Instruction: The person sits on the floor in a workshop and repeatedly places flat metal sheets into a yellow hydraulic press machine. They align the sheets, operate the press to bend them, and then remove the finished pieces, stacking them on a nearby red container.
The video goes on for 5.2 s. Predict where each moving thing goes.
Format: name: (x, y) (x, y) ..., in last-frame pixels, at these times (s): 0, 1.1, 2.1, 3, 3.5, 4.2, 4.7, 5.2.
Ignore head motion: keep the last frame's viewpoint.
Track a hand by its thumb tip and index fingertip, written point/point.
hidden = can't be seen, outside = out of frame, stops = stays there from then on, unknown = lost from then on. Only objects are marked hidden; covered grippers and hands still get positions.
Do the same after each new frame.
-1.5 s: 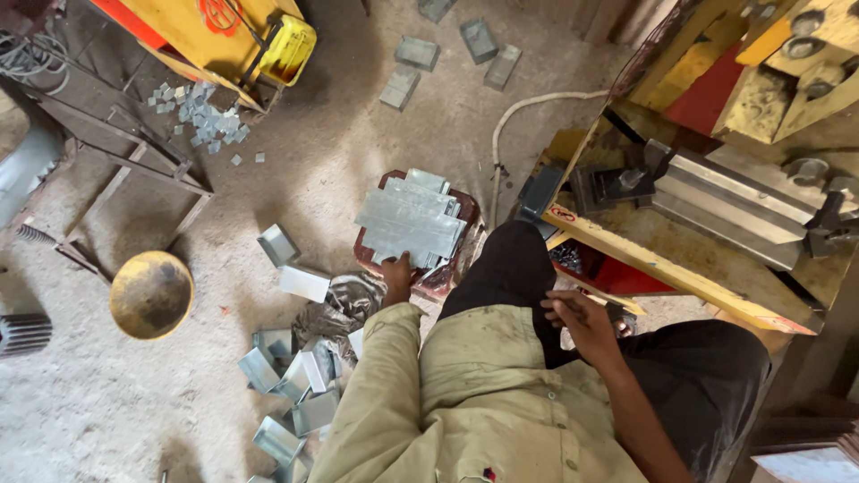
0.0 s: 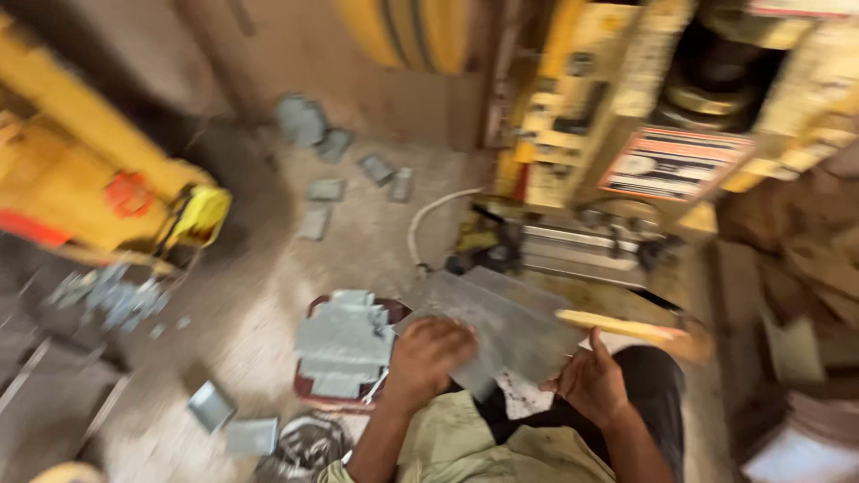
galvanized metal sheet (tray piece): (494, 326) (583, 330) (573, 327) (574, 306) (570, 290) (565, 334) (566, 308) (570, 296)
left hand: (446, 356)/(463, 343) (528, 358)/(513, 324) (523, 339)/(525, 331) (504, 312)/(522, 313) (494, 299)/(530, 323) (540, 342)/(531, 326) (519, 318)/(522, 317) (509, 316)/(519, 319)
right hand: (597, 335)/(557, 346) (627, 383)/(622, 364) (630, 359)/(634, 338) (666, 346)/(634, 327) (663, 293)/(634, 299) (692, 379)/(672, 376) (621, 362)/(616, 361) (656, 351)/(608, 341)

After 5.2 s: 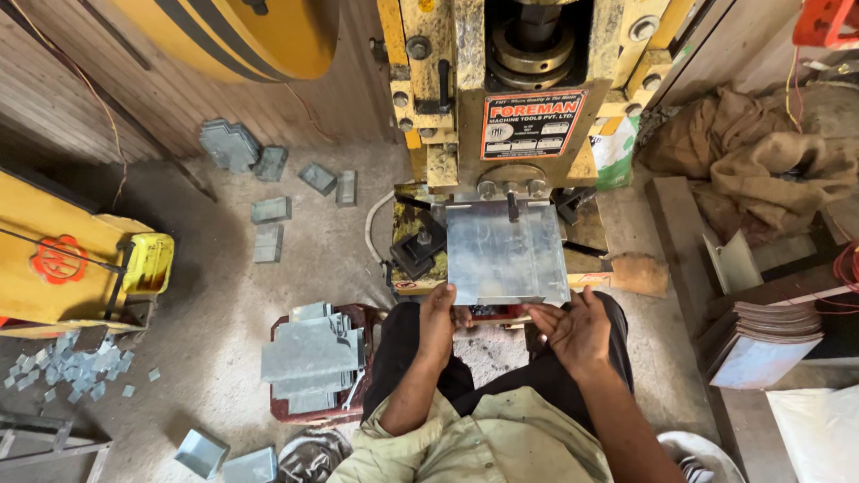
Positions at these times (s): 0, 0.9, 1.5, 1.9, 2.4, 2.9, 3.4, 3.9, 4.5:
galvanized metal sheet (tray piece): (505, 254) (525, 244) (500, 243) (503, 241) (511, 225) (525, 301) (515, 227) (509, 220) (509, 222)
left hand: (451, 286)/(463, 286) (451, 283)/(477, 277) (461, 277)/(463, 265) (474, 324)/(498, 318) (512, 242)/(524, 265) (469, 285)/(481, 290) (478, 267)/(458, 240) (470, 258)/(448, 239) (479, 265)/(448, 229)
right hand: (589, 286)/(551, 287) (574, 259)/(573, 251) (519, 282)/(509, 286) (520, 277)/(514, 283) (573, 275)/(544, 272) (568, 269)/(548, 240) (534, 268)/(566, 238) (541, 257)/(567, 228) (546, 244)/(555, 217)

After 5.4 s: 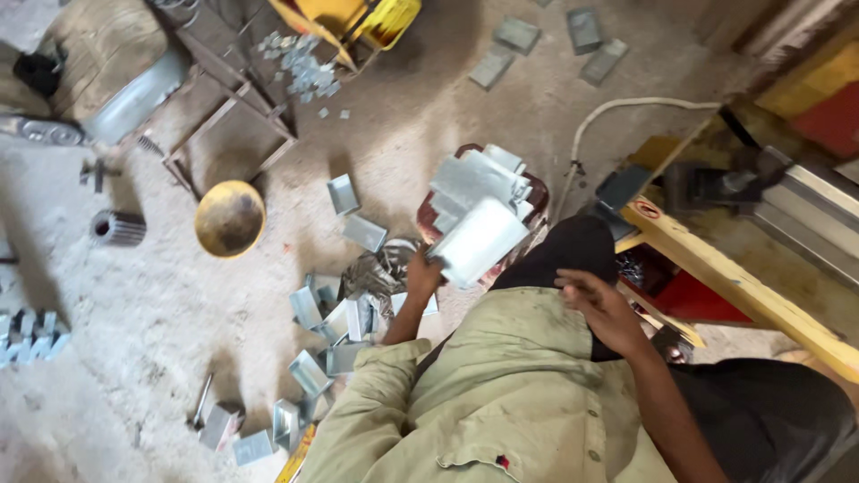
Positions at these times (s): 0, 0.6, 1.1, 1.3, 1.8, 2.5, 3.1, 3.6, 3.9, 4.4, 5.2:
galvanized metal sheet (tray piece): (478, 243) (347, 245) (347, 245) (347, 245) (347, 245) (347, 245) hidden hidden hidden hidden hidden
galvanized metal sheet (tray piece): (470, 181) (470, 181) (470, 181) (475, 183) (476, 179) (634, 275) (778, 259) (788, 252) (845, 235) (828, 265) (789, 242)
left hand: (438, 259)/(434, 247) (440, 251)/(426, 249) (489, 238)/(457, 195) (499, 235)/(493, 194) (511, 204)/(513, 196) (618, 176)/(620, 182) (717, 241)/(720, 246) (729, 206)/(731, 225) (706, 183)/(738, 216) (753, 281)/(770, 263) (715, 240)/(729, 238)
right hand: (571, 289)/(563, 272) (595, 305)/(585, 294) (646, 325)/(636, 316) (644, 325)/(635, 314) (653, 322)/(644, 311) (725, 333)/(708, 304) (841, 323)/outside outside outside (726, 375)/(711, 359) (845, 328)/outside

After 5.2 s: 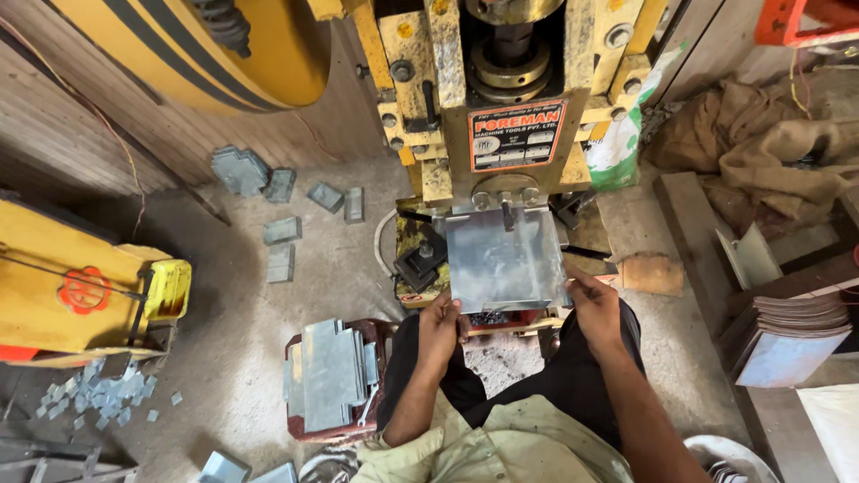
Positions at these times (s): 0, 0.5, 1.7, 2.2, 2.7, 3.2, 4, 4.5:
galvanized metal sheet (tray piece): (505, 260) (514, 236) (503, 252) (506, 239) (516, 275) (504, 236) (506, 232) (473, 337)
left hand: (457, 301)/(466, 292) (422, 290)/(455, 282) (474, 309)/(480, 303) (513, 254)/(521, 277) (420, 279)/(468, 274) (468, 273)/(450, 246) (472, 267)/(447, 238) (437, 358)/(425, 357)
right hand: (566, 285)/(565, 265) (605, 254)/(578, 245) (515, 290)/(515, 290) (565, 281)/(541, 278) (560, 287)/(580, 250) (533, 268)/(558, 231) (544, 247)/(557, 223) (518, 335)/(529, 317)

